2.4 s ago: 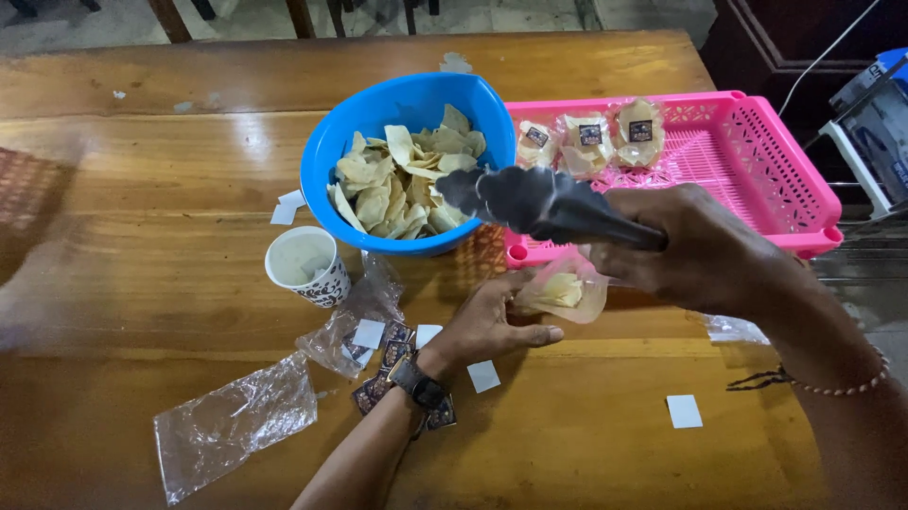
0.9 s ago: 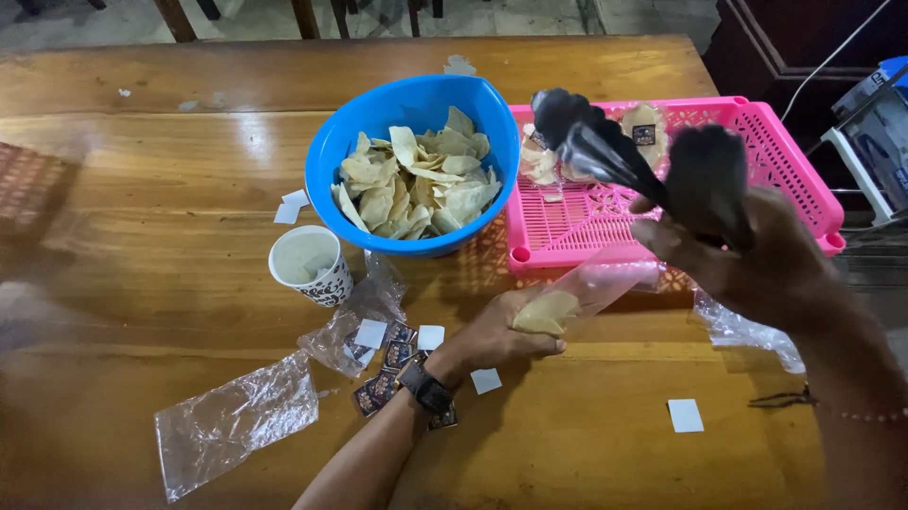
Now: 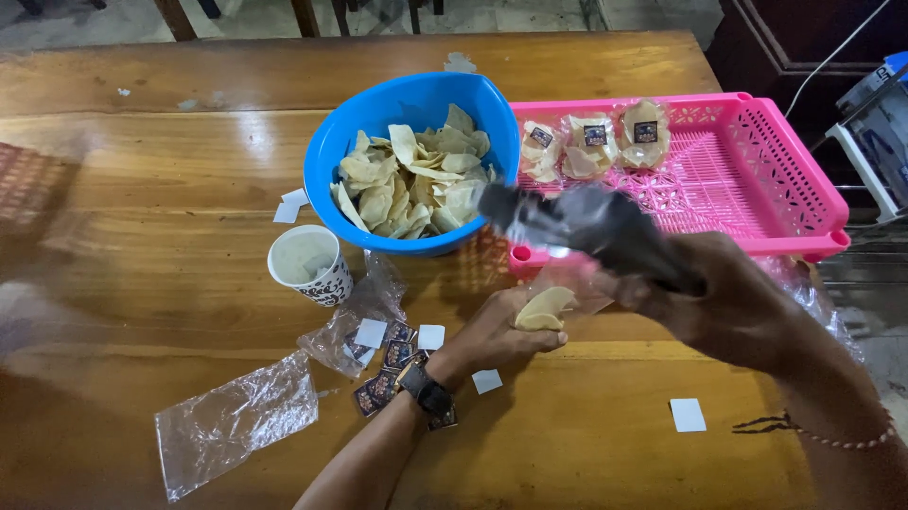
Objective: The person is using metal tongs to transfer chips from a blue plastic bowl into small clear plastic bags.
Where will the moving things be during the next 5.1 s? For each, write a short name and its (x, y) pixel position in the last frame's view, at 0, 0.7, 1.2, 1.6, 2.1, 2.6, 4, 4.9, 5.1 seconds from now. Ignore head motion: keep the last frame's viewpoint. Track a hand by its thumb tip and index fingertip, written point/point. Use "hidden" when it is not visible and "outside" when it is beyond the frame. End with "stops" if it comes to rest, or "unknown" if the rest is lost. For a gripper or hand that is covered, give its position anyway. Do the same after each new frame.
metal tongs: (610, 238) (565, 126) (515, 117) (464, 134) (504, 129) (538, 138) (685, 234) (663, 220) (634, 177)
small clear plastic bag with chips: (560, 297) (556, 283) (558, 285) (552, 283) (550, 280) (553, 280) (521, 257) (501, 251) (484, 231)
clump of pale yellow chips: hidden hidden hidden hidden hidden hidden (542, 197) (522, 198) (498, 159)
left hand: (565, 339)/(546, 334) (560, 326)/(566, 289) (553, 329)/(548, 317) (547, 325)/(554, 304) (544, 322)/(551, 306) (546, 321)/(557, 298) (538, 302)/(538, 283) (530, 291)/(528, 274) (526, 273)/(524, 253)
right hand: (626, 298)/(628, 296) (542, 162)/(584, 125) (500, 158)/(493, 98) (453, 172)/(446, 123) (484, 160)/(493, 122) (509, 170)/(517, 133) (681, 270)/(673, 221) (661, 251)/(670, 235) (639, 209)/(637, 158)

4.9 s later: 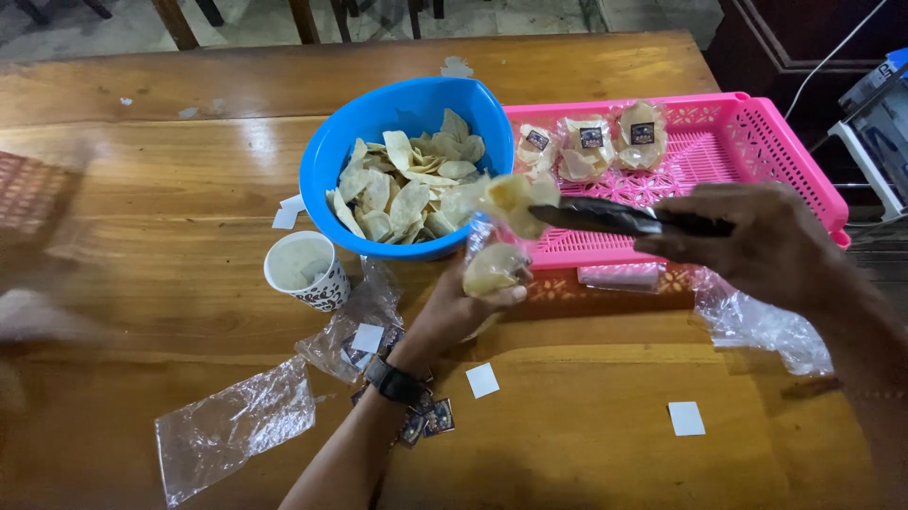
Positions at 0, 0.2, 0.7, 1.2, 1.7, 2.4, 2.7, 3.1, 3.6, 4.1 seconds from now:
metal tongs: (660, 222) (629, 180) (602, 106) (586, 128) (643, 127) (558, 131) (580, 123) (785, 149) (766, 219) (726, 240)
small clear plastic bag with chips: (497, 255) (479, 236) (429, 145) (428, 157) (466, 180) (429, 158) (438, 174) (504, 241) (540, 254) (539, 265)
clump of pale yellow chips: (518, 201) (492, 163) (454, 67) (463, 93) (498, 108) (433, 142) hidden hidden hidden hidden
left hand: (526, 295)/(524, 278) (521, 278)/(519, 258) (455, 208)/(436, 178) (440, 227)/(441, 199) (491, 242)/(492, 204) (482, 223)/(445, 190) (491, 247)/(475, 209) (527, 293)/(535, 247) (543, 300)/(547, 269) (545, 306)/(555, 262)
right hand: (658, 254)/(667, 237) (634, 212)/(632, 161) (589, 139)/(599, 108) (572, 157)/(577, 132) (633, 163)/(632, 116) (539, 160)/(552, 139) (570, 161)/(582, 140) (766, 207)/(771, 167) (742, 257)/(747, 190) (716, 279)/(719, 217)

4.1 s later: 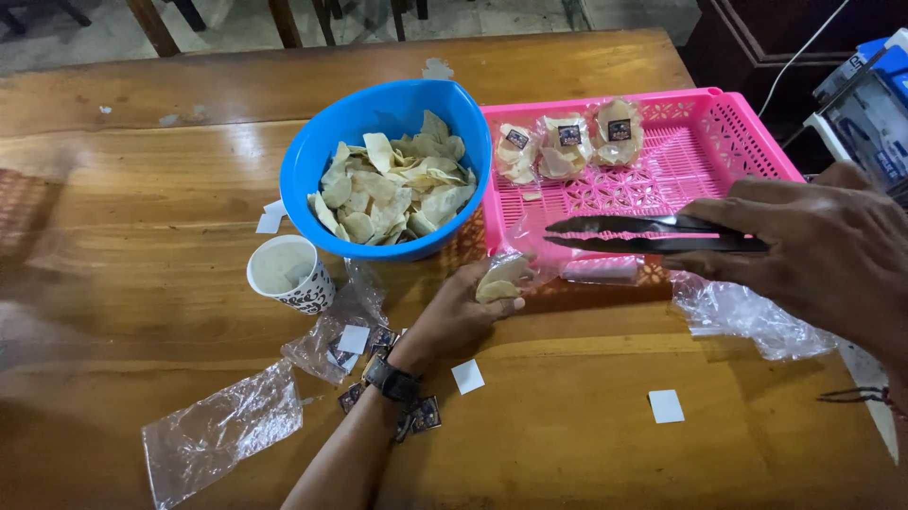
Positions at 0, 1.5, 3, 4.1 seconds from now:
metal tongs: (695, 234) (578, 263) (543, 148) (635, 204)
small clear plastic bag with chips: (519, 264) (512, 295) (504, 274) (491, 257)
left hand: (526, 303)/(535, 260) (538, 322)/(539, 315) (521, 310)/(521, 294) (507, 303)/(512, 281)
right hand: (687, 272)/(688, 212) (587, 298)/(576, 267) (486, 177)/(523, 137) (621, 240)/(632, 191)

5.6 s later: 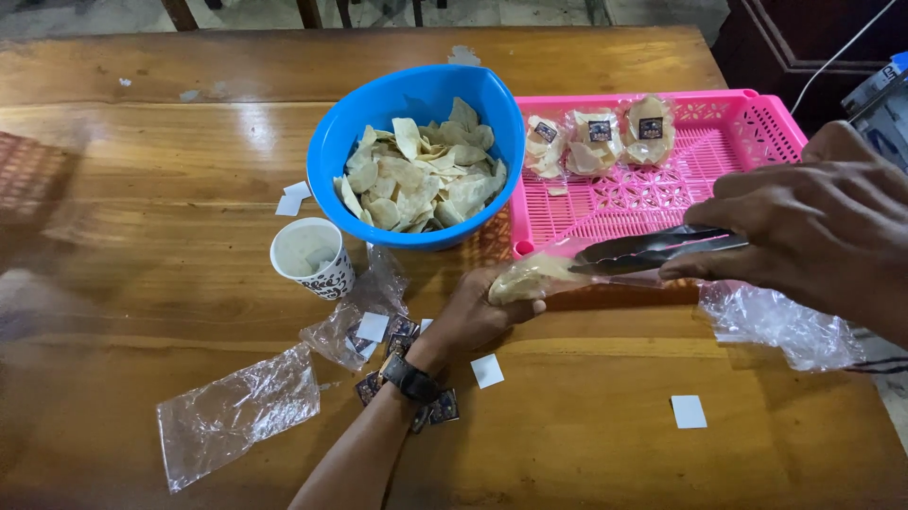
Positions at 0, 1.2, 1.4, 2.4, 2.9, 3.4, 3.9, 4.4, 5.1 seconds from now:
metal tongs: (717, 238) (688, 237) (672, 241) (692, 149) (587, 120) (563, 131) (562, 138) (560, 134) (633, 124)
small clear plastic bag with chips: (539, 273) (551, 292) (548, 291) (538, 270) (539, 270) (541, 270) (541, 273) (539, 269) (521, 252)
large oval pale chip: hidden hidden hidden hidden hidden hidden (439, 156) (438, 151) (482, 106)
left hand: (544, 303)/(539, 298) (552, 335)/(564, 296) (557, 335)/(558, 317) (547, 320)/(545, 313) (545, 319)/(539, 309) (545, 320)/(536, 314) (547, 319)/(549, 304) (548, 315)/(548, 299) (538, 302)/(533, 287)
right hand: (686, 270)/(696, 243) (688, 281)/(626, 260) (671, 291)/(605, 266) (652, 202)/(679, 106) (536, 176)/(551, 124) (519, 183)/(553, 146) (513, 174)/(552, 150) (507, 162)/(551, 152) (584, 142)/(601, 128)

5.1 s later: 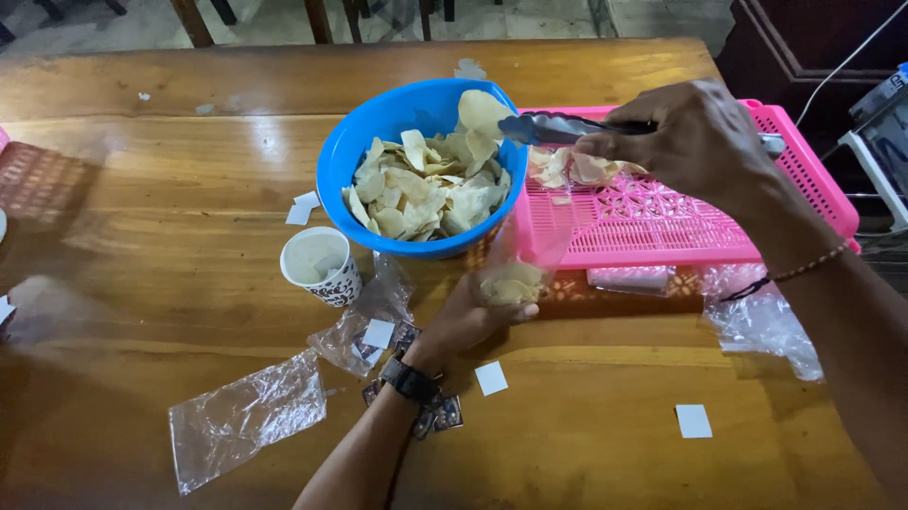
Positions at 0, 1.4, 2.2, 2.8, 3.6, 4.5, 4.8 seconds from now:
metal tongs: (631, 135) (712, 216) (735, 225) (722, 233) (700, 234) (687, 251) (686, 250)
small clear plastic bag with chips: (522, 259) (517, 267) (521, 277) (527, 283) (531, 287) stops
large oval pale chip: (484, 118) (527, 230) (563, 253) (560, 263) (539, 281) (533, 293) hidden
left hand: (539, 308)/(535, 294) (538, 313)/(541, 286) (538, 314)/(533, 299) (543, 317)/(531, 317) (547, 321)/(545, 307) (551, 321)/(562, 285) (541, 314)/(558, 278)
right hand: (583, 152)/(601, 138) (674, 248)/(675, 194) (714, 254)/(685, 227) (683, 274)/(686, 220) (662, 259)/(645, 231) (632, 294)/(634, 249) (634, 291)/(646, 251)

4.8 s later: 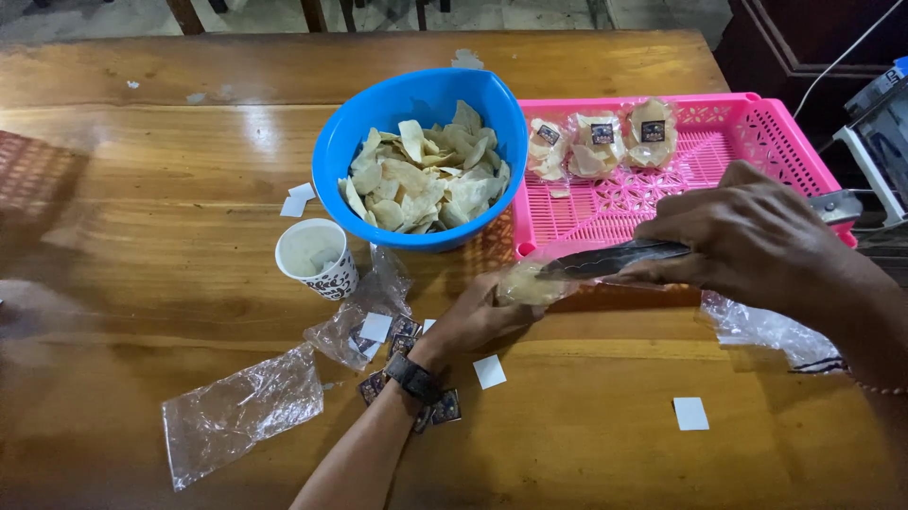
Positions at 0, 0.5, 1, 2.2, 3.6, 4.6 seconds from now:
metal tongs: (688, 244) (680, 256) (653, 250) (652, 170) (582, 134) (703, 216)
small clear plastic bag with chips: (535, 282) (534, 286) (540, 286) (527, 258) (525, 262) (521, 271)
left hand: (542, 308)/(558, 271) (537, 295)/(554, 283) (556, 317)/(565, 287) (543, 302)/(543, 286) (541, 303)/(539, 290) (541, 309)/(544, 270)
right hand: (636, 285)/(647, 244) (628, 295)/(626, 255) (625, 288)/(603, 247) (616, 220)/(648, 128) (531, 153)/(555, 130) (644, 255)/(652, 206)

